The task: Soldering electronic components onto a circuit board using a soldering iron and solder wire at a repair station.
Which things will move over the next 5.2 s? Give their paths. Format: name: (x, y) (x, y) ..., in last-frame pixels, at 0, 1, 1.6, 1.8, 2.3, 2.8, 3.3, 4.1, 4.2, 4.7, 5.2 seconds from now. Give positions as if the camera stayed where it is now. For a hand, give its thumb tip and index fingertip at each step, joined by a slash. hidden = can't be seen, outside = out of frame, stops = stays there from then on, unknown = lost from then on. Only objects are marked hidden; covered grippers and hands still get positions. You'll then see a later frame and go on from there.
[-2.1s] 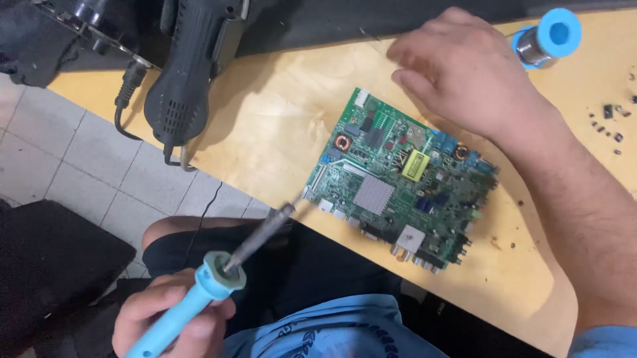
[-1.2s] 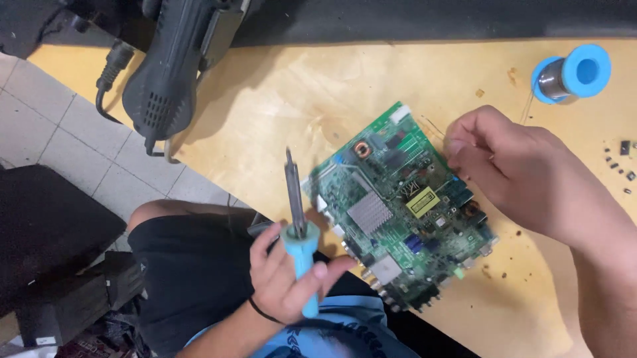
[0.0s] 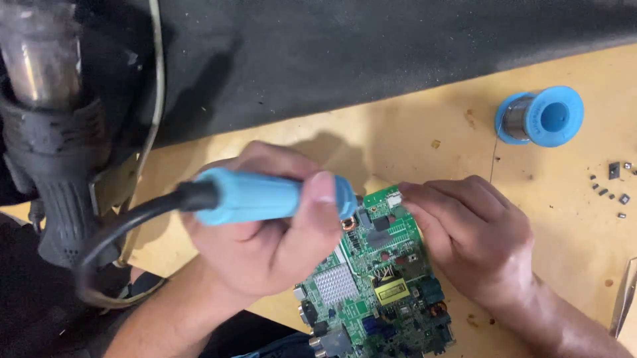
blue-handled soldering iron: (299, 198) (297, 187) (296, 183) (292, 177) (287, 176) (286, 178) (285, 173) (278, 158) (278, 158) (278, 158) (277, 189)
thin solder wire: (394, 184) (392, 188) (385, 192) (384, 192) (382, 193) (382, 193) (382, 194) (379, 199) (379, 199) (380, 199) hidden
left hand: (329, 183)/(326, 183) (318, 166)/(311, 178) (316, 164)/(308, 182) (311, 158)/(301, 191) (306, 157)/(298, 185) (303, 156)/(300, 183) (303, 151)/(295, 177) (291, 136)/(290, 153) (291, 135)/(290, 155) (292, 136)/(291, 157) (244, 263)/(191, 275)
right hand: (411, 200)/(407, 191) (408, 197)/(398, 199) (394, 196)/(394, 199) (394, 193)/(394, 197) (394, 194)/(392, 199) (393, 197)/(393, 199) (392, 198)/(392, 200) (395, 197)/(392, 201) (396, 198)/(391, 201) (395, 196)/(392, 201) (405, 204)/(400, 206)

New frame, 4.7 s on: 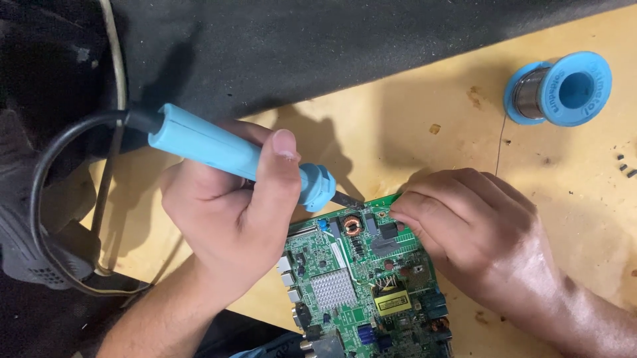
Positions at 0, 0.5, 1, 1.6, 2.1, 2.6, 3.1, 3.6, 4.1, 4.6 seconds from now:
blue-handled soldering iron: (265, 165) (263, 210) (261, 267) (254, 194) (251, 192) (248, 189) (248, 187) (244, 185) stops
thin solder wire: (386, 208) hidden hidden (395, 206) (395, 204) (395, 201) (397, 198) stops
left hand: (283, 139)/(282, 162) (226, 288)/(164, 301) (290, 241)/(291, 240) (245, 163)/(269, 179) (242, 159)/(266, 178) (238, 156)/(263, 177) (228, 153)/(255, 172) (221, 149)/(251, 176) (217, 149)/(248, 173) (214, 147)/(248, 173)
right hand: (403, 203)/(399, 208) (414, 211)/(408, 213) (405, 207)/(405, 209) (409, 206)/(412, 201) (409, 207)/(410, 203) (410, 203)/(411, 200) (412, 201)/(415, 199) (406, 202)/(413, 200) (408, 199)/(415, 197) (410, 198)/(415, 197)

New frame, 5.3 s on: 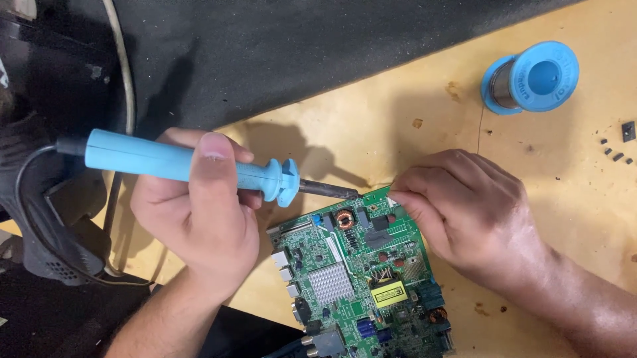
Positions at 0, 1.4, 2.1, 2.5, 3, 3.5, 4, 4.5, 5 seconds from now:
blue-handled soldering iron: (234, 174) (243, 178) (252, 166) stops
thin solder wire: (384, 186) (381, 193) (376, 195) (374, 191) (366, 190) (365, 193) (366, 192) (370, 188) (371, 173)
left hand: (211, 139)/(241, 166) (232, 145)/(256, 169) (246, 133)/(268, 159) (248, 129)/(266, 156) (245, 125)/(263, 152) stops
right hand: (397, 189)/(400, 188) (393, 193)/(401, 195) (390, 195)/(394, 200) (419, 179)/(397, 189) (427, 176)/(394, 191) (420, 183)/(389, 190) (419, 184)/(391, 193) (406, 178)/(406, 189) (406, 162)/(385, 152)

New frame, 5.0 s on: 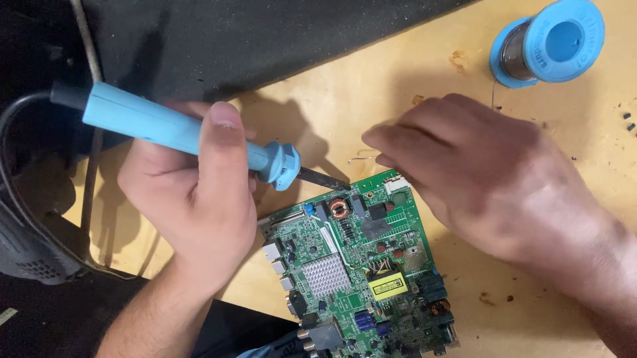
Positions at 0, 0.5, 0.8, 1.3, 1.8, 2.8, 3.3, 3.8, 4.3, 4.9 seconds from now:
blue-handled soldering iron: (232, 149) (232, 148) (232, 148) (232, 148) (229, 148) (226, 149) (231, 148) (236, 147) (240, 146) outside
thin solder wire: (366, 158) (385, 121) (380, 136) (366, 180) (369, 182) (364, 181) (364, 181) (362, 185) (372, 178) (385, 218)
left hand: (221, 109)/(243, 135) (222, 108)/(243, 135) (221, 109)/(243, 136) (221, 108)/(244, 137) (219, 108)/(243, 139) (215, 108)/(242, 139) (217, 107)/(244, 139) (220, 108)/(243, 133) (224, 109)/(247, 133) outside
right hand: (405, 145)/(382, 134) (430, 106)/(403, 102) (402, 125)/(388, 107) (381, 171)/(387, 176) (370, 175)/(386, 184) (368, 175)/(383, 184) (370, 173)/(385, 183) (370, 175)/(382, 185) (377, 164)/(392, 173) (425, 161)/(447, 163)

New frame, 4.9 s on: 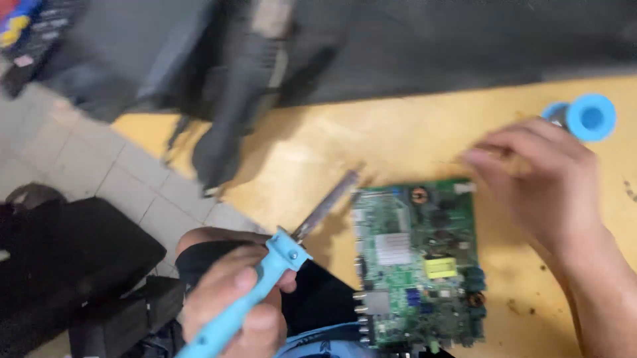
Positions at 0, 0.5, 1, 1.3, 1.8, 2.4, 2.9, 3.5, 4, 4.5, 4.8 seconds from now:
blue-handled soldering iron: (278, 262) (281, 287) (291, 259) (296, 276) (303, 285) (311, 289) (307, 290) (308, 297) (302, 295) (298, 293) (290, 286)
thin solder wire: (456, 160) (438, 180) stops
red utility knife: hidden hidden hidden hidden hidden outside (204, 326) (184, 301) (184, 298) (188, 296) (197, 297)
left hand: (268, 308)/(253, 267) (288, 315)/(271, 315) (239, 277)/(255, 279) outside outside outside (214, 337)/(208, 303) (206, 307)/(193, 290) (199, 298)/(187, 283) (189, 300)/(192, 281) (204, 305)/(199, 289)
right hand: (469, 150)/(485, 152) (289, 339)/(287, 286) (282, 283)/(278, 270) (294, 293)/(292, 282) (304, 298)/(300, 294) (314, 298)/(307, 298) (314, 288)/(311, 312) (316, 292)/(319, 328) (310, 289)/(315, 324) (305, 290)/(307, 321) (296, 296)/(298, 307)

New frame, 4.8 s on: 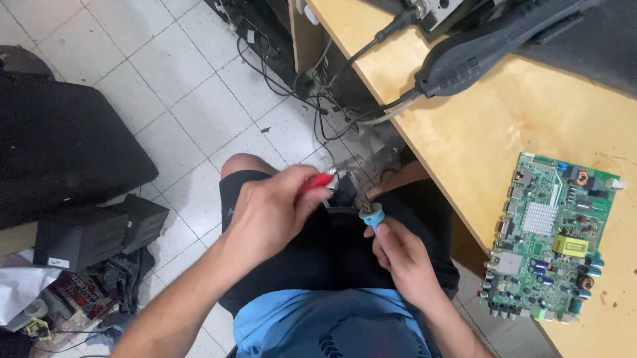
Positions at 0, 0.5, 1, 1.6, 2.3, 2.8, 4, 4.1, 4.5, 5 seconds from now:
red utility knife: (317, 181) (314, 172) (324, 185) (307, 160) (325, 181) (321, 180) (320, 183) (319, 184) (322, 183) (309, 173)
left hand: (326, 191)/(316, 176) (324, 175)/(300, 181) (331, 185)/(306, 186) (321, 170)/(303, 170) (330, 181)/(308, 188) (325, 178)/(312, 186) (329, 183)/(308, 194) (329, 185)/(308, 192) (330, 183)/(307, 194) (323, 176)/(307, 185)
right hand: (383, 228)/(367, 241) (385, 230)/(372, 244) (386, 229)/(374, 243) (381, 232)/(375, 231) stops

